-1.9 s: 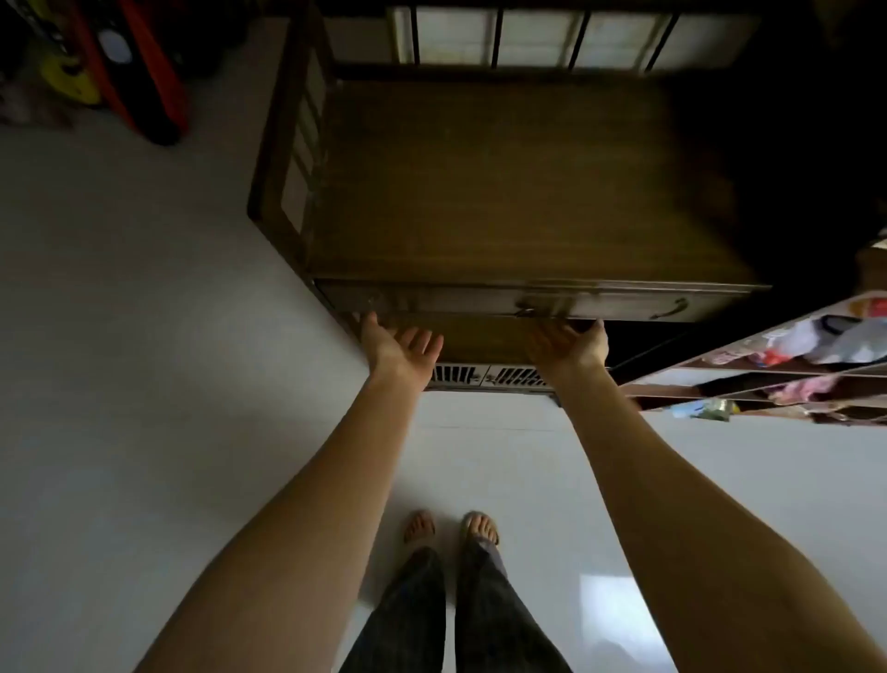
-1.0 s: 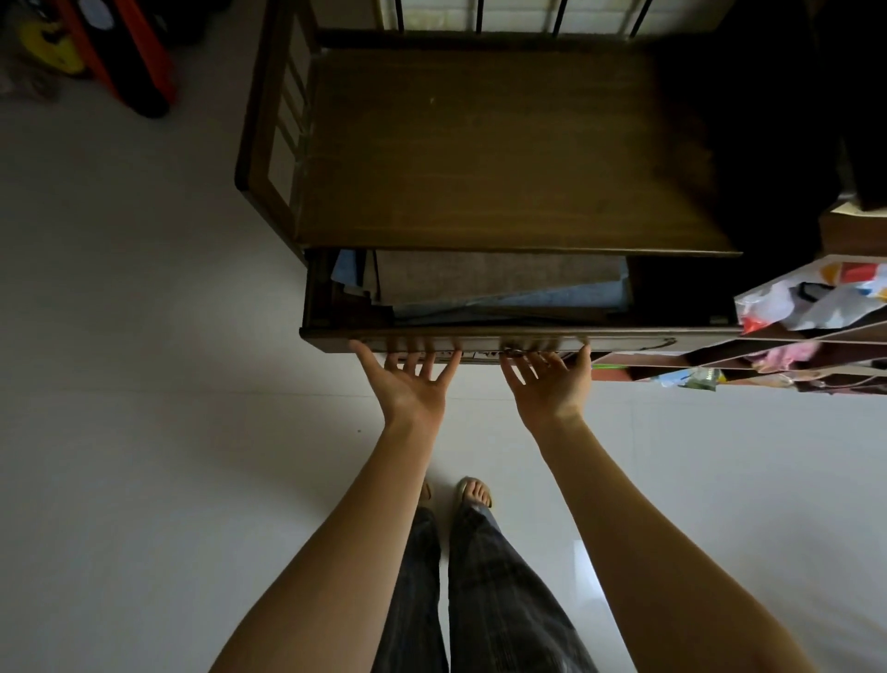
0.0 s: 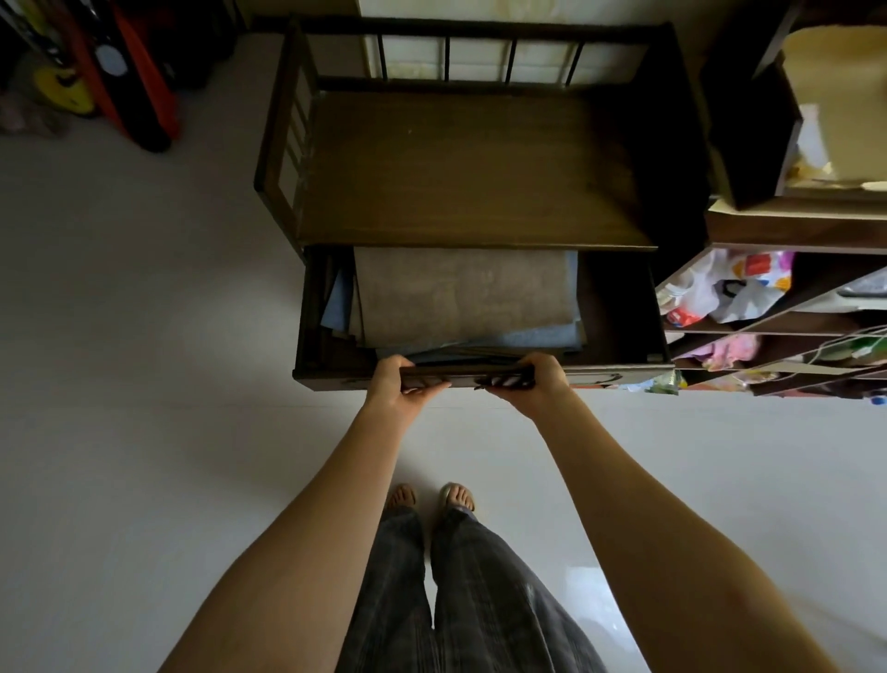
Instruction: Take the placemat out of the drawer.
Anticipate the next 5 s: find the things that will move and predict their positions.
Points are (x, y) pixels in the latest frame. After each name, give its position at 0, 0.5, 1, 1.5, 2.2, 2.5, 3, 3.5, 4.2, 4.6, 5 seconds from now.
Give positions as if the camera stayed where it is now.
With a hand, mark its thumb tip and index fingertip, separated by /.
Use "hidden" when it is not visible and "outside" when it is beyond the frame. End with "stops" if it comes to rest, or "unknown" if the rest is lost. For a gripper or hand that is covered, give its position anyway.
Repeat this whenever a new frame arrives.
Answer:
dark wooden drawer: (482, 316) (479, 325) (478, 322) (476, 320) (472, 333) stops
stack of brown and blue placemats: (464, 297) (464, 297) (464, 297) (464, 297) (465, 313) (465, 316) (467, 313) (474, 297) (469, 246) (584, 318) (801, 657)
left hand: (421, 366)/(416, 357) (415, 401)/(406, 383) (410, 384)/(400, 369) (411, 381)/(406, 375) (372, 302)/(328, 329) (392, 307)/(361, 330) (389, 302)/(377, 314) (402, 288)/(394, 285) (365, 195)/(381, 206) (482, 313)/(495, 303) outside
right hand: (516, 372)/(516, 363) (509, 401)/(506, 394) (503, 394)/(502, 384) (503, 385)/(497, 387) (535, 311)/(572, 327) (539, 307)/(571, 323) (546, 293)/(553, 310) (473, 345)/(506, 262) (507, 264)/(529, 230) (594, 399)/(637, 383) outside

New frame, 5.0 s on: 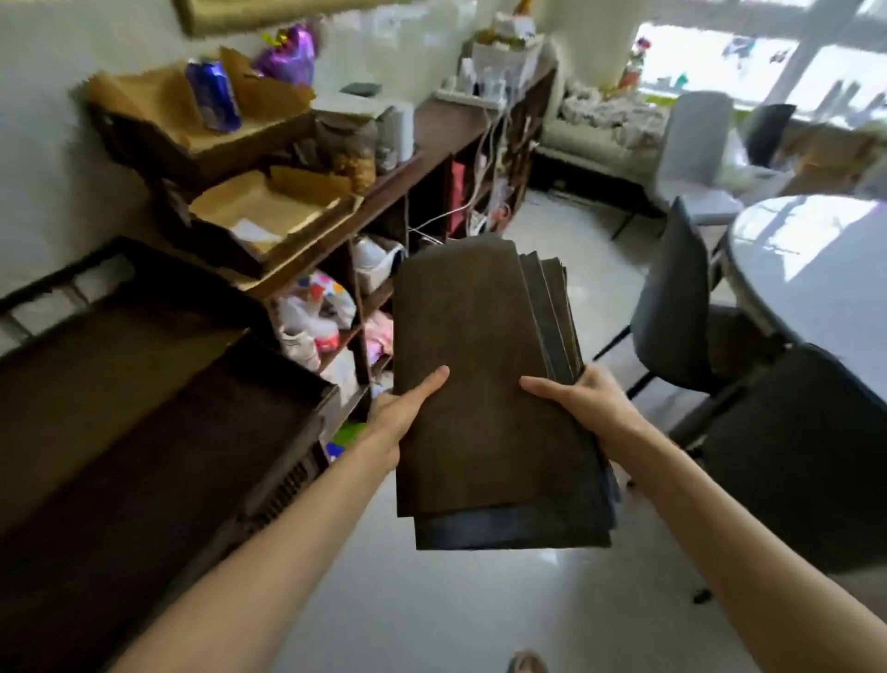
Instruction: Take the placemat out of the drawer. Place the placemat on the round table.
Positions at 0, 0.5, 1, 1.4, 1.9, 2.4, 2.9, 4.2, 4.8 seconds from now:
stack of brown and blue placemats: (492, 395) (862, 368) outside outside outside outside outside outside outside
left hand: (456, 369)/(443, 383) (822, 326)/(755, 348) outside outside outside outside outside outside outside
right hand: (518, 380)/(529, 380) outside outside outside outside outside outside outside outside

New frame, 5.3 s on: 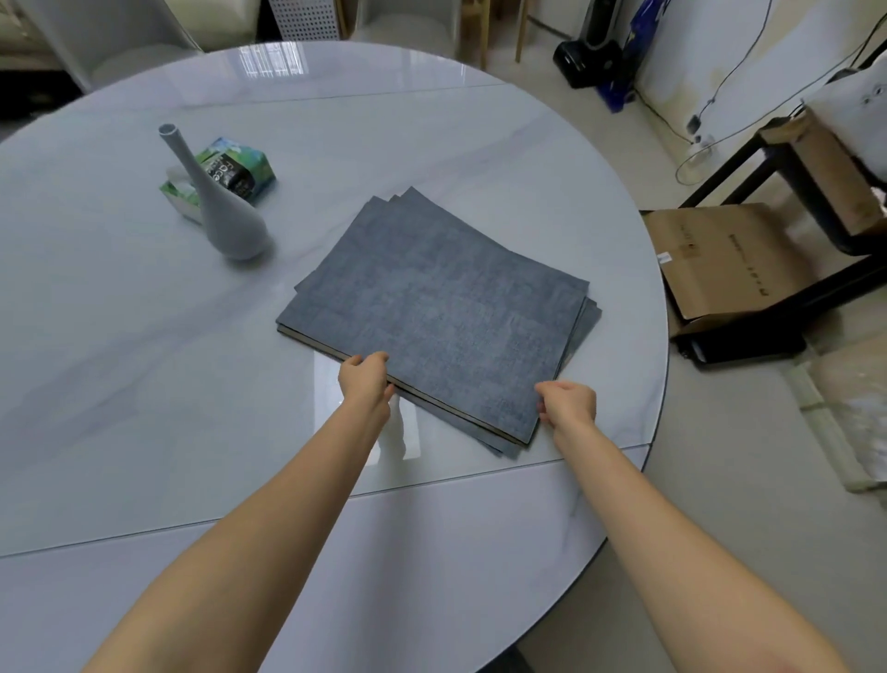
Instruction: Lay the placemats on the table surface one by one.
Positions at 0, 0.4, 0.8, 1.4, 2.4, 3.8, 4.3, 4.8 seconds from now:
blue-gray placemat: (441, 315) (437, 308) (433, 293) (372, 370) (394, 499) (147, 518) (109, 519) (113, 527)
left hand: (387, 361)/(373, 357) (379, 366)/(377, 360) (388, 362)/(388, 368) (315, 427)/(311, 418) (271, 664)/(259, 635) outside outside outside
right hand: (534, 391)/(531, 390) (527, 391)/(531, 386) (517, 373)/(507, 353) (519, 420)/(518, 414) (552, 571)/(565, 550) (240, 657)/(250, 623) (166, 662)/(164, 660) (181, 662)/outside

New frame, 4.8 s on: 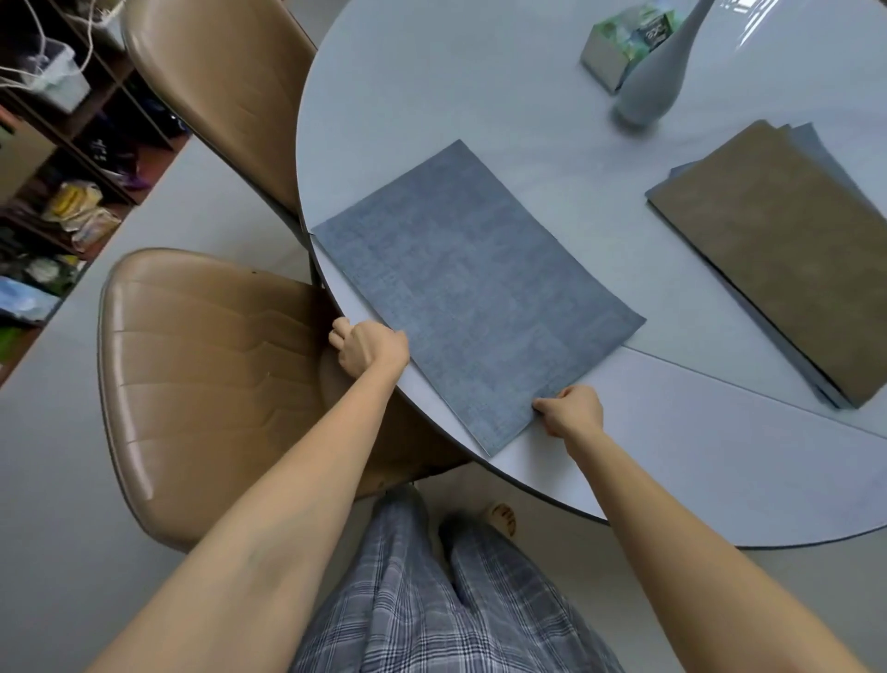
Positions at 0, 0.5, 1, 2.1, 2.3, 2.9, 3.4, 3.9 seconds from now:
left hand: (397, 330)/(381, 337) (396, 334)/(373, 340) (393, 332)/(379, 341) (398, 329)/(365, 333) (399, 328)/(368, 334) (455, 311)/(440, 264) (468, 268)/(460, 241) (492, 192)/(492, 163)
right hand: (537, 407)/(549, 412) (530, 407)/(541, 422) (525, 405)/(534, 419) (536, 399)/(543, 414) (536, 402)/(542, 417) (483, 332)/(500, 300) (592, 309)/(635, 301) (491, 270)/(520, 250)

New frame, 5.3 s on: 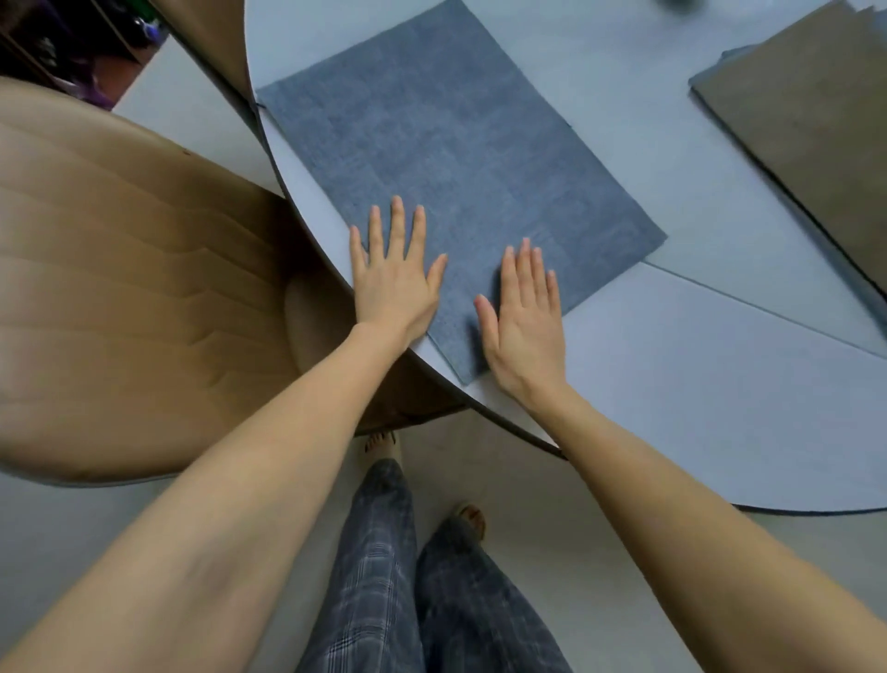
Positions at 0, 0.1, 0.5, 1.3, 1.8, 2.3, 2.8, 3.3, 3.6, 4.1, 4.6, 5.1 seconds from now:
stack of brown and blue placemats: (818, 139) (818, 139) (818, 139) (818, 139) (842, 173) (831, 179) (830, 177) (844, 120) (856, 81) (869, 33) stops
brown placemat: (818, 136) (818, 136) (818, 136) (818, 136) (840, 169) (833, 176) (832, 174) (842, 117) (857, 77) (855, 36) outside (839, 253)
left hand: (440, 258)/(414, 211) (439, 256)/(414, 207) (470, 281)/(453, 257) (860, 202)/(821, 173) (867, 179)/(819, 196) (855, 159)/(823, 174) (840, 151)/(802, 162) (867, 119)/(853, 122) outside/(870, 107) (863, 83)/(875, 105) outside outside
right hand: (482, 298)/(511, 255) (476, 300)/(504, 254) (612, 345)/(604, 332) outside (873, 307)/outside (881, 300)/outside outside outside outside outside outside outside

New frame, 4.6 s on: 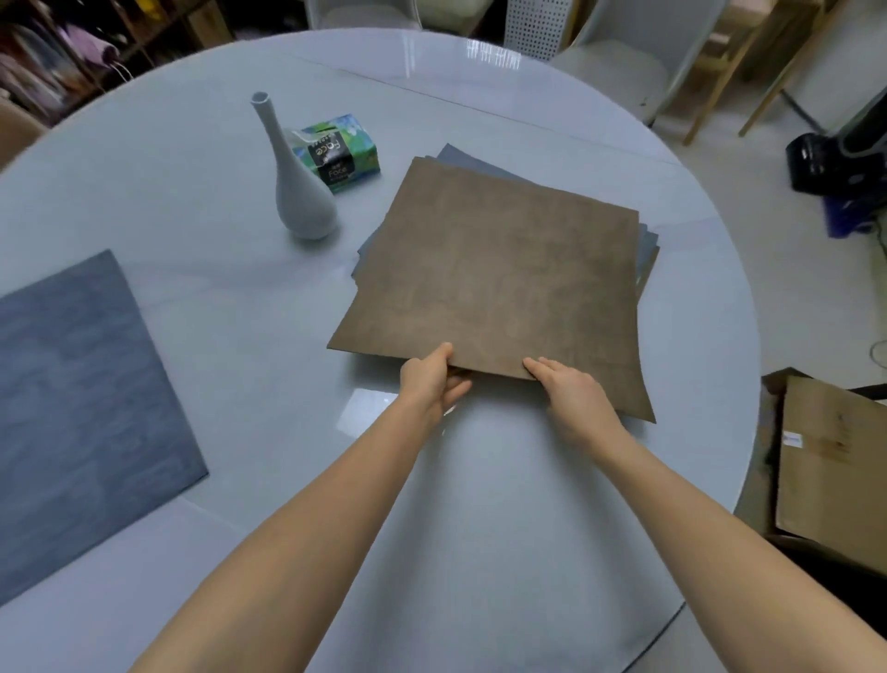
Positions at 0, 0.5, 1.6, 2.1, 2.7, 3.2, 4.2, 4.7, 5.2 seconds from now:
brown placemat: (499, 284) (385, 543) (335, 634) (334, 624) (333, 630) (341, 629) (345, 627) (342, 599) (342, 599)
left hand: (453, 355)/(459, 356) (310, 598)/(322, 579) outside outside outside outside/(333, 663) outside/(338, 668) outside/(314, 650) (325, 661)/(295, 655)
right hand: (565, 391)/(529, 352) (468, 639)/(458, 621) outside outside outside/(463, 672) outside outside outside/(372, 610) (511, 656)/(541, 597)

